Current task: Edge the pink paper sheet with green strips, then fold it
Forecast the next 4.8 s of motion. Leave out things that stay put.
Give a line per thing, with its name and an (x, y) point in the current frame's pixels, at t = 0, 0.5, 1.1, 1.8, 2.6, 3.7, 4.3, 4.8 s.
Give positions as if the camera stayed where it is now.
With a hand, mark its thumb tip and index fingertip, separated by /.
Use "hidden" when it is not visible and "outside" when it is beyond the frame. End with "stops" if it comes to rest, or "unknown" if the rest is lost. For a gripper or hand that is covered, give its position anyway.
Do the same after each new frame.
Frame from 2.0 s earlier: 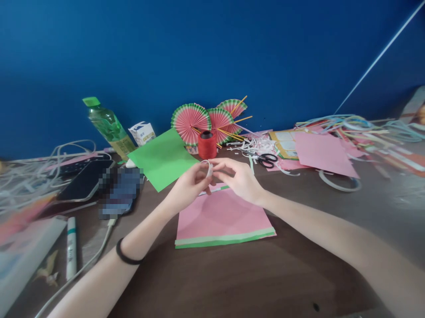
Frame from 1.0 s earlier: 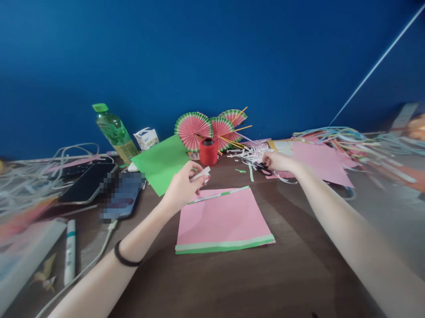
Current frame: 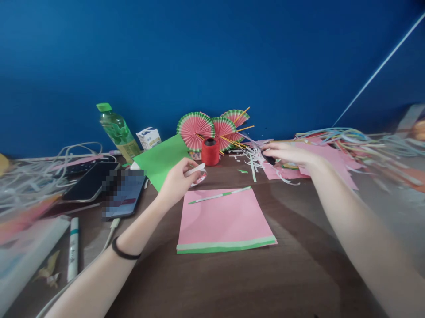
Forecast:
white tape roll: (197, 173) (193, 172) (199, 179) (203, 182) (203, 182) (204, 182) (206, 177) (198, 177)
black scissors: (267, 156) (255, 162) (252, 182) (248, 184) (247, 184) (248, 183) (245, 184) (249, 167)
left hand: (202, 172)/(197, 171) (199, 175)/(197, 172) (204, 181)/(204, 178) (206, 185)/(209, 180) (206, 184)/(209, 180) (207, 184)/(208, 180) (202, 181)/(206, 174) (204, 175)/(204, 172)
right hand: (265, 154)/(259, 153) (260, 162)/(242, 160) (246, 188)/(238, 190) (245, 190)/(237, 189) (244, 191)/(236, 188) (246, 192)/(238, 186) (238, 191)/(238, 185) (240, 172)/(246, 168)

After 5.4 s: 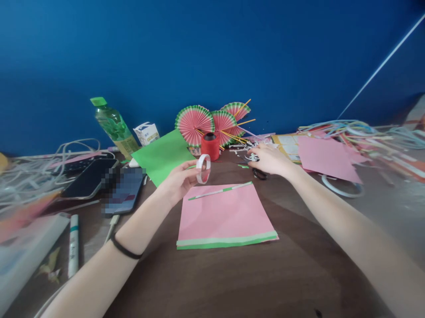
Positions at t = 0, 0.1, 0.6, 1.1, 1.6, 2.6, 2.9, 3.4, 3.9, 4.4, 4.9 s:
white tape roll: (203, 169) (201, 169) (206, 174) (208, 175) (212, 173) (210, 174) (198, 165) (177, 171) (169, 175) stops
thin green and white paper strip: (221, 191) (221, 191) (221, 191) (221, 191) (221, 191) (221, 191) (221, 191) (217, 188) (216, 186) (220, 187) (214, 183)
small sliver of white tape: hidden hidden hidden hidden hidden hidden (211, 162) (211, 176) (214, 176) (220, 170) (214, 178)
left hand: (202, 170)/(201, 163) (202, 170)/(200, 164) (209, 174)/(202, 174) (209, 169)/(206, 172) (217, 180)/(216, 170) (211, 176)/(217, 174) (197, 170)/(202, 166) (180, 173)/(180, 173) (201, 191)/(203, 190) (202, 191)/(204, 192) (200, 187)/(206, 185)
right hand: (250, 162)/(248, 155) (242, 162)/(239, 157) (219, 178)/(205, 168) (218, 179)/(205, 168) (220, 176)/(215, 176) (223, 175)/(224, 179) (224, 172)/(224, 170) (223, 188)/(215, 177) (228, 184)/(220, 176) (234, 176)/(227, 169) (220, 179)/(220, 178)

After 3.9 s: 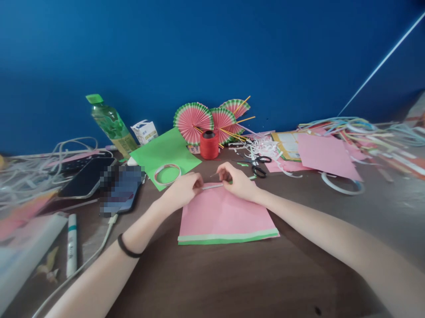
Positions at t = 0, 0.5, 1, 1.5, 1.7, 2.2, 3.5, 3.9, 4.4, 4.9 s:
small sliver of white tape: (213, 175) (219, 168) (212, 176) (210, 183) (210, 183) (211, 182) (212, 184) (211, 184) (208, 179) (207, 180)
left hand: (200, 189)/(202, 189) (201, 190)/(203, 191) (199, 185)/(205, 183) (197, 188)/(204, 185) (200, 186)/(205, 189) (207, 184)/(208, 188) (208, 188)/(208, 192) (206, 185)/(208, 188) (200, 177)/(204, 169) (204, 181)/(207, 168)
right hand: (227, 183)/(219, 175) (233, 174)/(226, 167) (218, 178)/(219, 177) (214, 184)/(217, 183) (215, 185)/(216, 184) (215, 183)/(215, 183) (217, 188)/(220, 195) (216, 186)/(218, 192) (217, 184)/(213, 181) (218, 186)/(209, 182)

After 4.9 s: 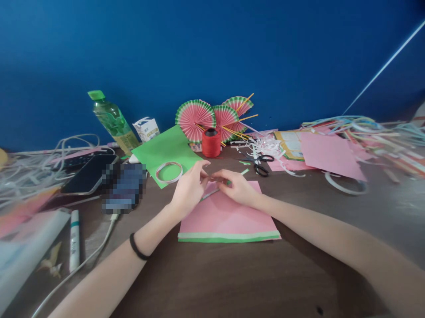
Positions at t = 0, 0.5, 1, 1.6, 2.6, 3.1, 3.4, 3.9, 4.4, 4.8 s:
thin green and white paper strip: (216, 191) (216, 191) (216, 191) (246, 175) (218, 186) (259, 178) (254, 179) stops
small sliver of white tape: (209, 178) (213, 175) (212, 179) (209, 181) (211, 178) (218, 171) (212, 177) stops
left hand: (206, 179)/(209, 165) (209, 178)/(206, 162) (208, 182)/(204, 167) (208, 193)/(211, 174) (203, 191)/(207, 176) (214, 186)/(211, 175) (214, 188)/(212, 177) (214, 187)/(214, 179) (215, 184)/(213, 178) (216, 183)/(214, 178)
right hand: (220, 184)/(211, 180) (221, 178)/(214, 174) (220, 178)/(220, 180) (219, 190)/(212, 186) (222, 181)/(216, 182) (223, 175)/(222, 176) (215, 190)/(216, 192) (217, 187)/(217, 189) (217, 185)/(219, 188) (217, 183)/(220, 187)

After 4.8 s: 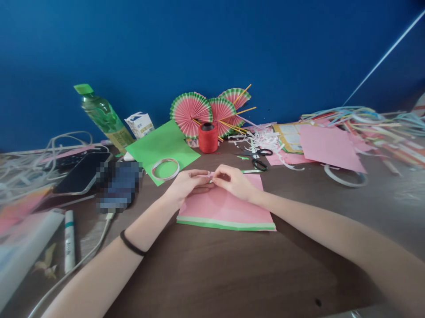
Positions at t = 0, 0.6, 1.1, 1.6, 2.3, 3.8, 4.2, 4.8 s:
thin green and white paper strip: (250, 171) (250, 172) (250, 171) (250, 171) (251, 171) (211, 174) (211, 175) (214, 169)
left hand: (213, 179)/(210, 174) (213, 179)/(210, 174) (213, 178)/(210, 173) (214, 181)/(211, 173) (212, 180)/(209, 171) (197, 177)/(196, 166) (204, 176)/(204, 162) (196, 174)/(198, 158)
right hand: (214, 179)/(216, 183) (215, 179)/(218, 182) (215, 179)/(219, 182) (216, 176)/(221, 182) (216, 178)/(214, 179) (220, 175)/(213, 175) (219, 178)/(210, 179) (231, 173)/(216, 161)

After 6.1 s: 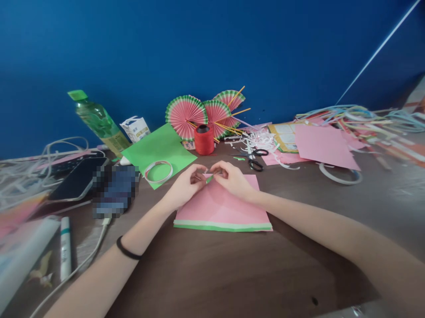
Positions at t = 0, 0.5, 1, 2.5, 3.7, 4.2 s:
thin green and white paper strip: (209, 179) (211, 179) (208, 178) (211, 193) (217, 189) (209, 191)
left hand: (207, 184)/(207, 172) (209, 183)/(211, 167) (206, 183)/(207, 170) (205, 195)/(217, 178) (208, 195)/(215, 175) (206, 193)/(216, 174)
right hand: (217, 177)/(211, 173) (215, 172)/(214, 172) (216, 171)/(217, 173) (213, 193)/(215, 197) (216, 181)/(213, 182) (216, 190)/(216, 194)

